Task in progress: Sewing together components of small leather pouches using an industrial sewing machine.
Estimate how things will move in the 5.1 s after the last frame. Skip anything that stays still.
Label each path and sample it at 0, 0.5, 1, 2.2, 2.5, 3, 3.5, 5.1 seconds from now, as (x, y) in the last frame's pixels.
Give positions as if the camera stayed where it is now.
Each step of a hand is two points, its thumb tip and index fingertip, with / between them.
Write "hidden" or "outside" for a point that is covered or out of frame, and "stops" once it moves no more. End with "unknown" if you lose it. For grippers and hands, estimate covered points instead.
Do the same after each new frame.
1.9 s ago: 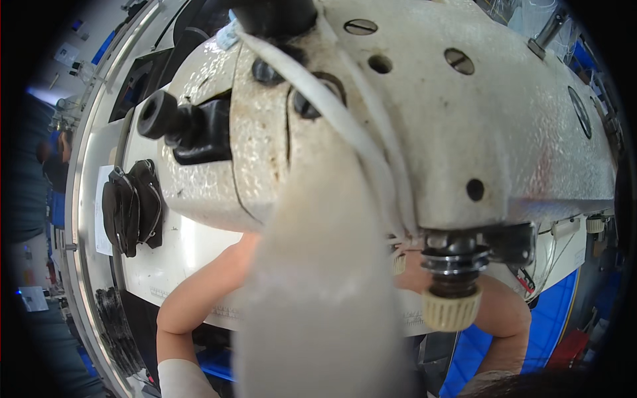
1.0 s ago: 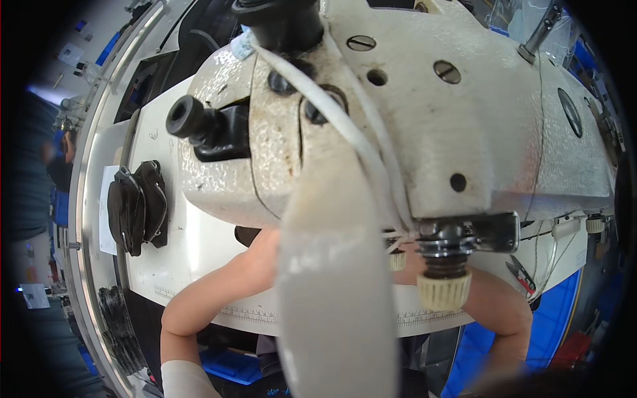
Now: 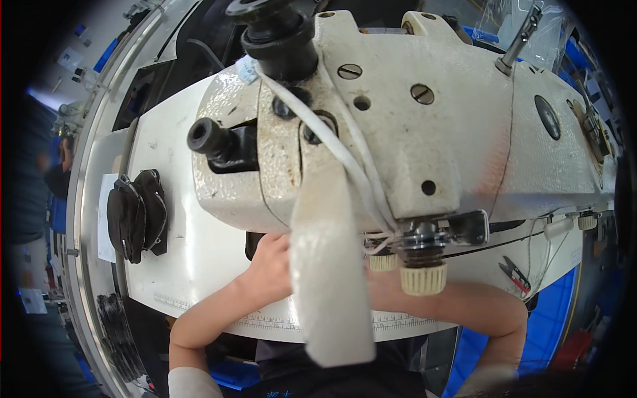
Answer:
black zippered pouch: (255, 245) (251, 252) (255, 246) hidden hidden hidden hidden (320, 262)
left hand: (307, 265)/(317, 246) (318, 263)/(323, 247) (317, 264)/(325, 249) (325, 252)/(316, 249) (323, 244)/(315, 235) (329, 230)/(307, 223) (325, 246)/(313, 232) (310, 252)/(322, 237)
right hand: (356, 278)/(353, 269) (357, 279)/(363, 278) (361, 278)/(364, 273) (360, 275)/(362, 270) (360, 259)/(366, 258) (364, 251)/(366, 251) (370, 248)/(376, 249) (364, 272)/(360, 262)

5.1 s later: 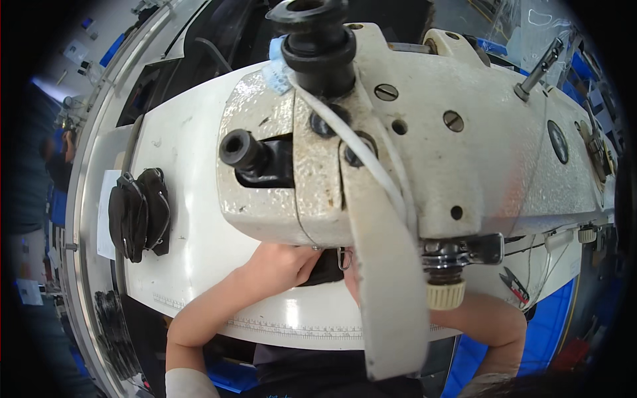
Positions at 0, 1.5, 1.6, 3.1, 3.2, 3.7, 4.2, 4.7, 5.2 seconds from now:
black zippered pouch: (323, 269) (305, 307) (304, 307) hidden hidden hidden hidden hidden hidden
black zippered pouch: (124, 218) (124, 218) (124, 218) (129, 210) (131, 208) (72, 201) (325, 350) (325, 361) (319, 358)
left hand: (313, 258)/(327, 244) (295, 349)/(300, 345) (300, 351)/(304, 347) (132, 225)/(122, 219) (134, 221)/(126, 218) (77, 236)/(73, 234) (289, 354)/(308, 330) (306, 361)/(309, 361) (283, 339)/(279, 340)
right hand: (366, 280)/(364, 270) (319, 316)/(314, 307) (320, 320)/(316, 307) (354, 318)/(346, 309) (356, 316)/(348, 307) (352, 316)/(347, 304) (345, 349)/(337, 327) (343, 367)/(348, 366) (346, 328)/(335, 325)

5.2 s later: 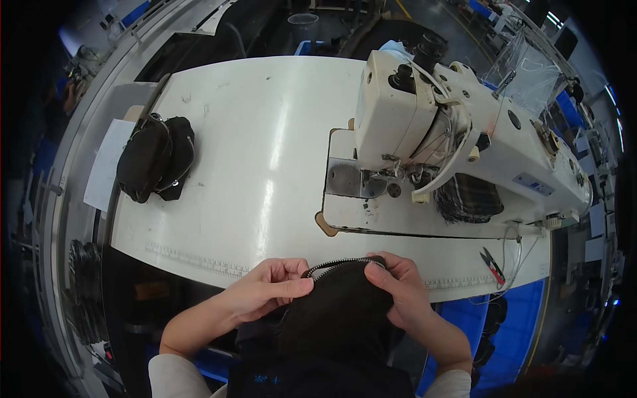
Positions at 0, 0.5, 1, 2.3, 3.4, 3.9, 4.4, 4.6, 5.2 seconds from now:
black zippered pouch: (336, 303) (307, 241) (306, 235) (248, 181) (306, 215) (302, 217) (315, 208) (311, 209) (312, 199)
plaid fabric lining piece: (470, 197) (470, 197) (470, 197) (335, 227) hidden hidden hidden hidden hidden
left hand: (306, 279)/(299, 283) (307, 289)/(319, 255) (316, 277)/(329, 261) (246, 216)/(258, 190) (315, 253)/(339, 222) (316, 256)/(335, 229) (331, 223)/(348, 207) stops
right hand: (369, 265)/(356, 267) (341, 237)/(341, 226) (411, 218)/(411, 211) (360, 283)/(360, 248) (343, 279)/(351, 256) (347, 277)/(348, 255) (356, 241)/(366, 242) (354, 239)/(363, 240) (361, 240)/(366, 226)

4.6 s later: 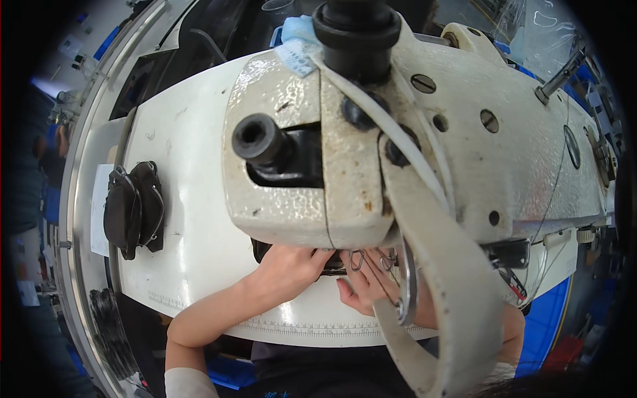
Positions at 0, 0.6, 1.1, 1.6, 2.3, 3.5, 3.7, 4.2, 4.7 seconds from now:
black zippered pouch: (289, 254) (288, 239) (280, 237) (298, 250) (296, 257) (291, 246) (283, 243) (261, 232) (273, 232)
left hand: (321, 255)/(336, 237) (327, 254)/(335, 233) (314, 252)/(322, 246) (315, 261)/(322, 257) (319, 259)/(330, 254) (301, 253)/(316, 244) (299, 252)/(308, 243) (322, 257)/(336, 237) (337, 255)/(345, 237)
right hand: (346, 277)/(357, 278) (357, 274)/(362, 257) (358, 256)/(346, 234) (353, 270)/(350, 260) (376, 287)/(375, 279) (372, 261)/(376, 260) (375, 258)/(376, 257) (376, 260)/(373, 242) (388, 259)/(376, 242)

